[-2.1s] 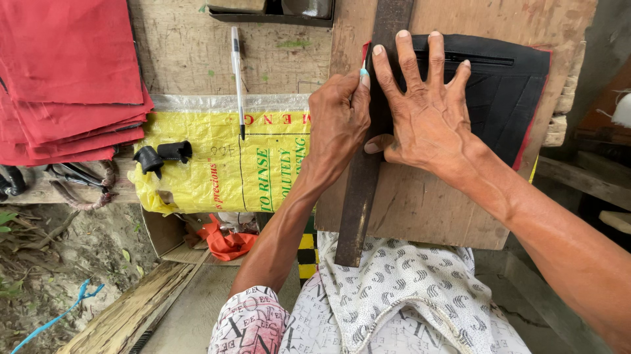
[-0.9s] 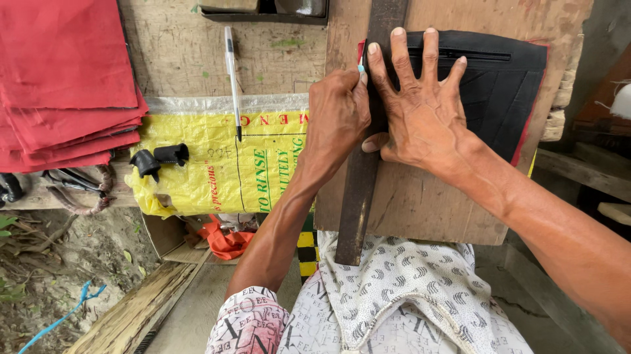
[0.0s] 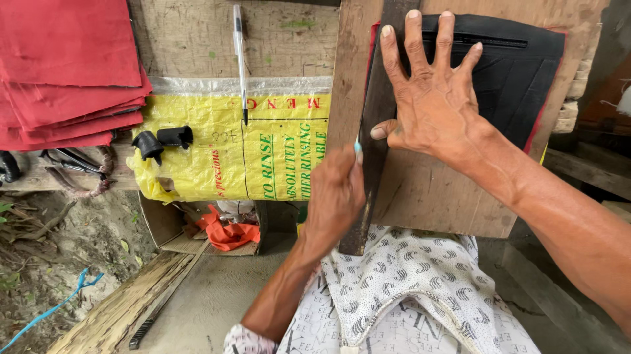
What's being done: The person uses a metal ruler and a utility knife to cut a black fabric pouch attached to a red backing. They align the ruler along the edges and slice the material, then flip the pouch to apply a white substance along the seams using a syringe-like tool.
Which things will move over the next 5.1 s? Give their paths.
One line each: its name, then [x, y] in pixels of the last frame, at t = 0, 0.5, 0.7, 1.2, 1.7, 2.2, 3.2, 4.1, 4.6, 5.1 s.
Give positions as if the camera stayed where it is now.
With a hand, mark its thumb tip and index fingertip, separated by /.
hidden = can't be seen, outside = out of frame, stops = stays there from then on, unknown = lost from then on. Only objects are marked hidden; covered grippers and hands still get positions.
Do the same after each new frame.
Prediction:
utility knife with light blue handle: [358, 149] [348, 123] [367, 63] [371, 53] [373, 59] [356, 144] [309, 63] [305, 45] [322, 61] [310, 15]
long dark metal ruler: [376, 113] [376, 111] [378, 112] [380, 112] [383, 111] [376, 113] [384, 82] [391, 71] [390, 59] [392, 55]
black zip pouch with red backing: [481, 85] [482, 84] [480, 85] [479, 85] [481, 84] [475, 85] [478, 98] [486, 88] [484, 81] [486, 77]
left hand: [356, 156]/[356, 155] [348, 133]/[348, 138] [369, 68]/[369, 74] [374, 54]/[369, 66] [372, 68]/[368, 81] [355, 149]/[354, 152] [301, 27]/[316, 47] [307, 18]/[322, 46] [311, 16]/[324, 48] [307, 30]/[305, 27]
right hand: [376, 137]/[389, 32] [373, 139]/[387, 33] [374, 139]/[385, 34] [375, 137]/[383, 34] [377, 142]/[385, 35] [373, 137]/[384, 33] [372, 142]/[388, 43] [378, 96]/[391, 33] stops

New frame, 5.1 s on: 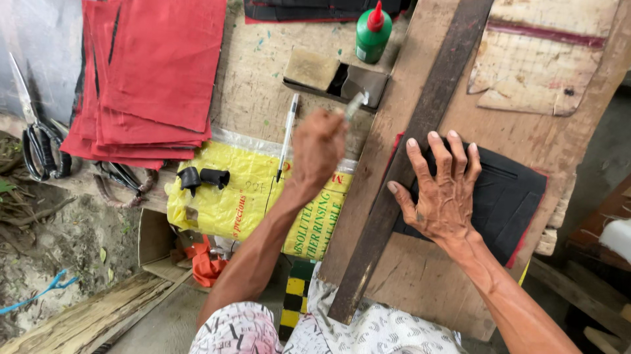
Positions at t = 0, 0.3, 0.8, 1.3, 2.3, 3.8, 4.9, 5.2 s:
utility knife with light blue handle: [348, 116] [345, 113] [355, 117] [344, 106] [331, 101] [340, 301] [334, 295] [330, 294]
long dark metal ruler: [405, 162] [404, 165] [405, 164] [408, 161] [409, 157] [407, 204] [408, 187] [402, 183]
black zip pouch with red backing: [475, 199] [476, 204] [477, 201] [475, 202] [479, 208] [440, 175] [444, 175] [442, 170]
left hand: [343, 125]/[342, 122] [342, 125]/[341, 126] [345, 123]/[345, 122] [347, 127]/[347, 122] [337, 109]/[339, 123] [365, 304]/[369, 294] [360, 287]/[355, 296] [355, 286]/[354, 297]
right hand: [391, 187]/[409, 145] [391, 186]/[410, 144] [390, 187]/[409, 145] [390, 187]/[409, 146] [392, 188]/[410, 149] [464, 202]/[490, 181] [433, 141]/[447, 121] [423, 145]/[436, 119]

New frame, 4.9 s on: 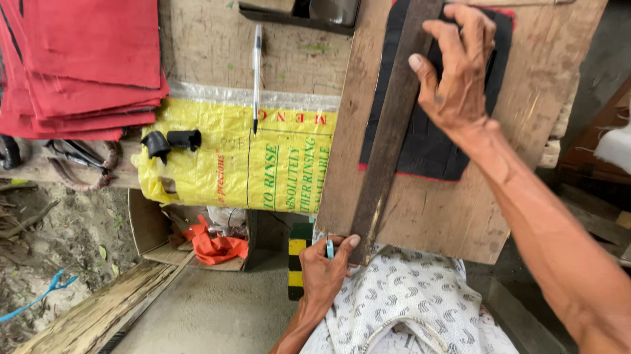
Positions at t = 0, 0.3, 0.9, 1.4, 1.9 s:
long dark metal ruler: [394, 118] [386, 115] [383, 119] stops
right hand: [417, 57]/[432, 28] [406, 63]/[418, 27] [397, 73]/[410, 28] stops

